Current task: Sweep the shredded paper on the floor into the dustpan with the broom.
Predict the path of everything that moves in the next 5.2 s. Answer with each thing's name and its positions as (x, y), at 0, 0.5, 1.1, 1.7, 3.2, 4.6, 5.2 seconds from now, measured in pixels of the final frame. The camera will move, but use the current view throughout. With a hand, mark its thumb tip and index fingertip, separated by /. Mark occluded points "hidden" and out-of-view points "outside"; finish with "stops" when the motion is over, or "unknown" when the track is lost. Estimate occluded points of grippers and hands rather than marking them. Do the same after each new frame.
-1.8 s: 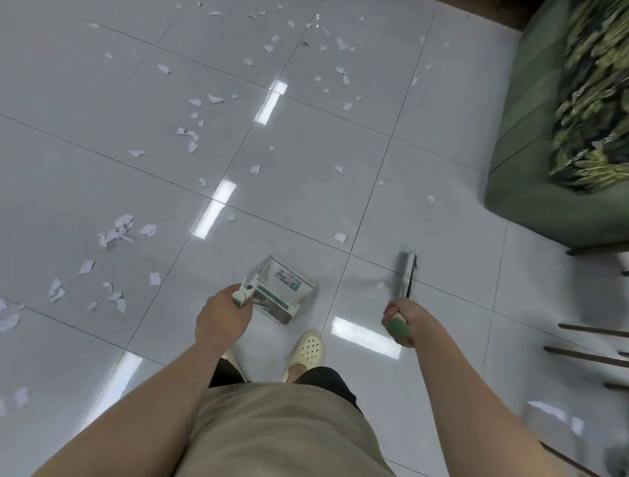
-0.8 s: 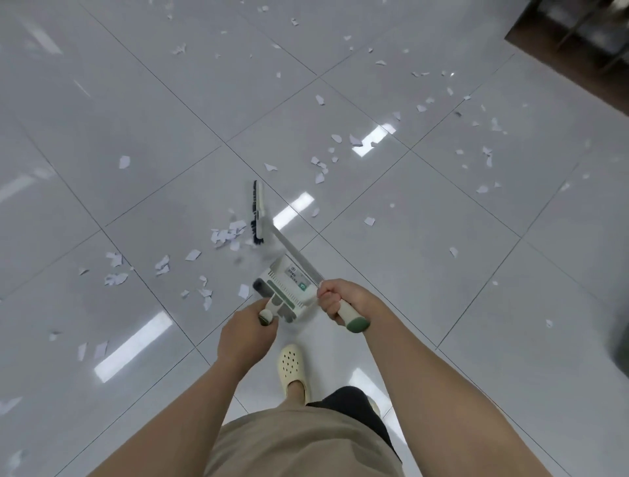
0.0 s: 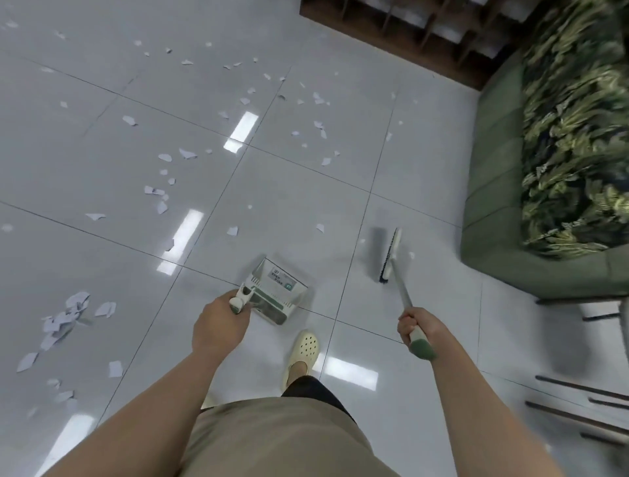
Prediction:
white and green broom: (400, 281) (456, 264) (312, 222) (149, 170) (267, 131) (343, 78) (255, 25)
white and green long-handled dustpan: (273, 291) (325, 255) (231, 235) (130, 228) (187, 212) (265, 69) (223, 56)
left hand: (247, 304)/(249, 304) (296, 266)/(296, 269) (204, 258)/(209, 254) (113, 243)/(120, 242) (195, 232)/(202, 234) (251, 76)/(253, 78) (200, 72)/(205, 78)
right hand: (400, 323)/(412, 317) (463, 292)/(471, 285) (315, 263)/(310, 264) (194, 192)/(203, 184) (299, 157)/(307, 161) (351, 79)/(353, 83) (274, 29)/(286, 35)

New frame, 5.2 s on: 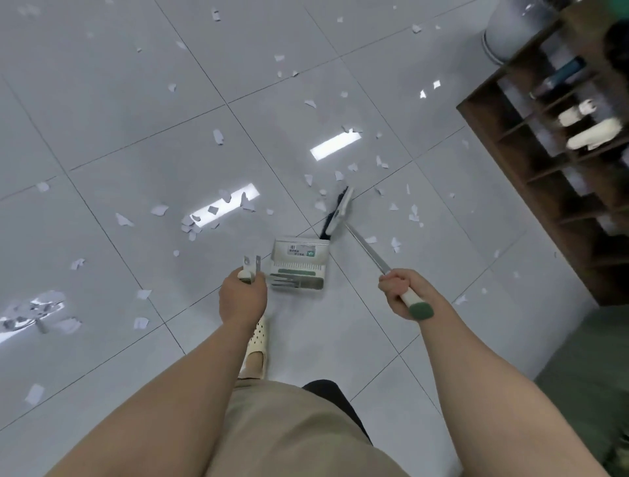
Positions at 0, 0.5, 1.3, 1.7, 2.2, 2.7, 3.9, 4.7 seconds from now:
white and green broom: (365, 246) (455, 283) (487, 268) (498, 218) (604, 316) (558, 281) outside (615, 220)
white and green long-handled dustpan: (299, 264) (328, 266) (413, 264) (450, 264) (499, 245) (479, 214) (544, 195) (565, 197)
left hand: (258, 271)/(257, 285) (310, 267)/(312, 274) (392, 265)/(391, 275) (426, 261)/(424, 272) (476, 246)/(476, 251) (455, 206)/(451, 213) (540, 193)/(530, 194) (552, 195)/(548, 197)
right hand: (382, 281)/(395, 279) (474, 329)/(481, 331) (478, 306)/(490, 302) (515, 270)/(524, 268) (589, 341)/(601, 348) (547, 297)/(557, 296) outside (600, 245)/(605, 242)

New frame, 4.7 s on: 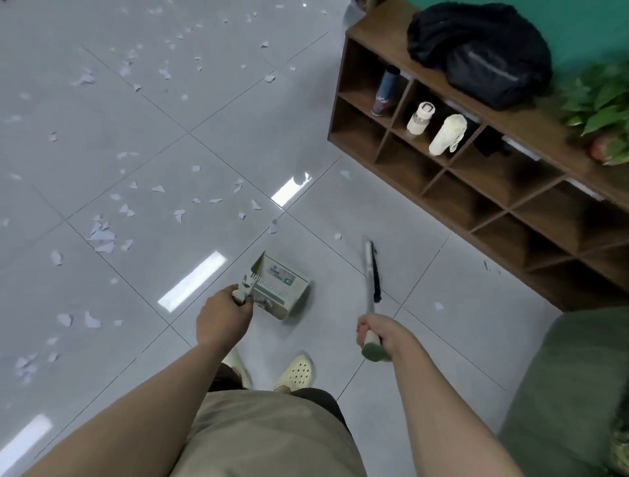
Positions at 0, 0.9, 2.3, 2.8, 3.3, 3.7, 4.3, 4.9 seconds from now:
white and green broom: (371, 290) (425, 249) (376, 146) (366, 135) (357, 125) (279, 66) (270, 59) (213, 102)
white and green long-handled dustpan: (277, 286) (307, 225) (317, 181) (293, 157) (259, 144) (234, 127) (234, 141) (178, 157)
left hand: (247, 295)/(249, 296) (296, 236)/(297, 239) (312, 191)/(307, 195) (270, 155)/(271, 162) (238, 152)/(243, 158) (230, 143)/(237, 147) (228, 159)/(236, 160) (164, 180)/(173, 183)
right hand: (357, 332)/(361, 327) (421, 295)/(435, 292) (400, 186)/(410, 178) unknown

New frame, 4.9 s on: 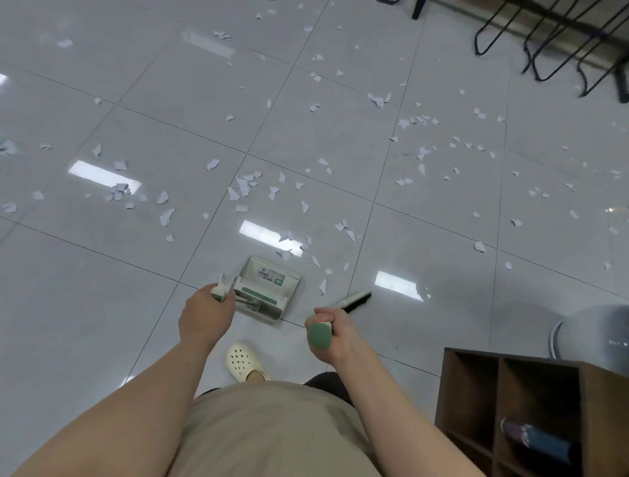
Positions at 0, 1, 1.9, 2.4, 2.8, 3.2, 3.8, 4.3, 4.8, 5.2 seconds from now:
white and green broom: (339, 307) (323, 198) (378, 156) (259, 181) (277, 142) (215, 129) (128, 152) (217, 51) (122, 90) (66, 121)
white and green long-handled dustpan: (265, 289) (253, 234) (289, 208) (238, 216) (195, 210) (177, 203) (163, 204) (171, 152) (138, 142) (53, 194)
left hand: (229, 293)/(228, 305) (232, 258)/(237, 273) (260, 231)/(261, 241) (214, 240)/(219, 251) (180, 227)/(181, 231) (163, 228)/(169, 235) (155, 230)/(165, 234) (154, 180)/(161, 185) (122, 171)/(133, 176) (49, 215)/(61, 218)
right hand: (311, 314)/(326, 318) (355, 233)/(359, 226) (382, 189)/(382, 193) (294, 192)/(298, 197) (283, 169)/(284, 168) (219, 157)/(225, 161) (158, 151)/(162, 153) (196, 96)/(191, 92) (143, 113)/(141, 109) unknown

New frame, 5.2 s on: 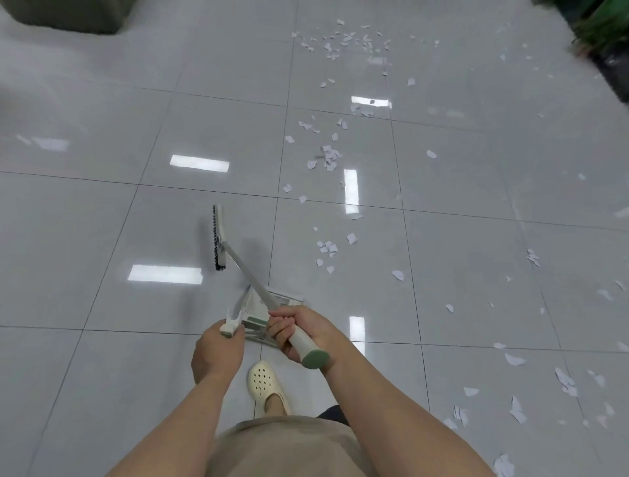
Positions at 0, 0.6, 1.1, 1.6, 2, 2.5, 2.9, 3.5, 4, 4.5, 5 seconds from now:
white and green broom: (330, 299) (251, 257) (404, 229) (379, 186) (329, 163) (392, 173) (351, 139) (260, 99) (354, 85) (376, 62) (283, 25)
white and green long-handled dustpan: (260, 315) (215, 300) (311, 257) (349, 219) (329, 208) (304, 174) (284, 166) (266, 152) (299, 124) (331, 94) (287, 88)
left hand: (239, 325)/(239, 335) (210, 330)/(212, 336) (283, 270)/(285, 277) (324, 233)/(327, 242) (306, 214)/(311, 220) (280, 184)/(281, 188) (261, 176)/(263, 179) (244, 165)/(247, 169) (289, 134)/(293, 137) (308, 102)/(311, 106) (281, 89)/(282, 91)

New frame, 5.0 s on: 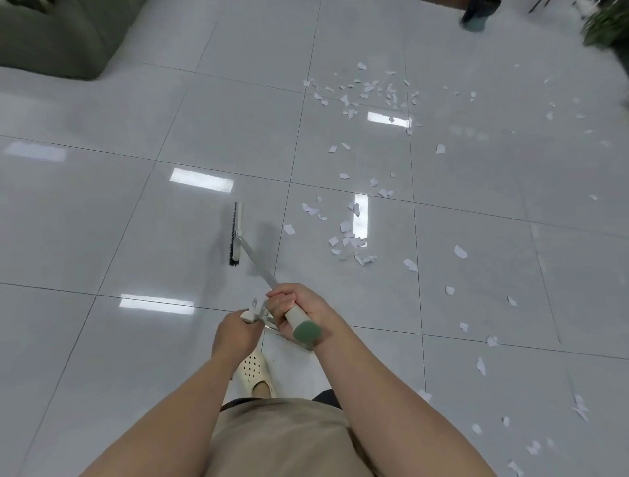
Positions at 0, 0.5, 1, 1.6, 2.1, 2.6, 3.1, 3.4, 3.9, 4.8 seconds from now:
white and green broom: (258, 263) (288, 245) (426, 226) (330, 161) (382, 168) (413, 128) (309, 95) (314, 91) (413, 92) (372, 30)
white and green long-handled dustpan: (265, 321) (253, 282) (301, 236) (312, 233) (316, 213) (323, 175) (295, 130) (287, 120) (330, 107) (353, 65)
pile of white paper scraps: (351, 245) (351, 245) (474, 211) (465, 275) stops
left hand: (256, 322)/(256, 331) (235, 301)/(244, 288) (275, 258)/(280, 257) (287, 244)/(291, 243) (289, 238)/(295, 234) (290, 193)/(295, 194) (272, 136)/(273, 137) (267, 130)/(268, 129) (311, 114)/(316, 112) (333, 69)/(337, 69)
right hand: (268, 297)/(282, 294) (295, 256)/(302, 255) (378, 238)/(378, 232) (320, 191)/(330, 186) (377, 186)/(384, 181) (379, 147)/(382, 141) (318, 114)/(327, 111) (323, 110)/(331, 107) (398, 107)/(404, 102) (372, 54)/(375, 52)

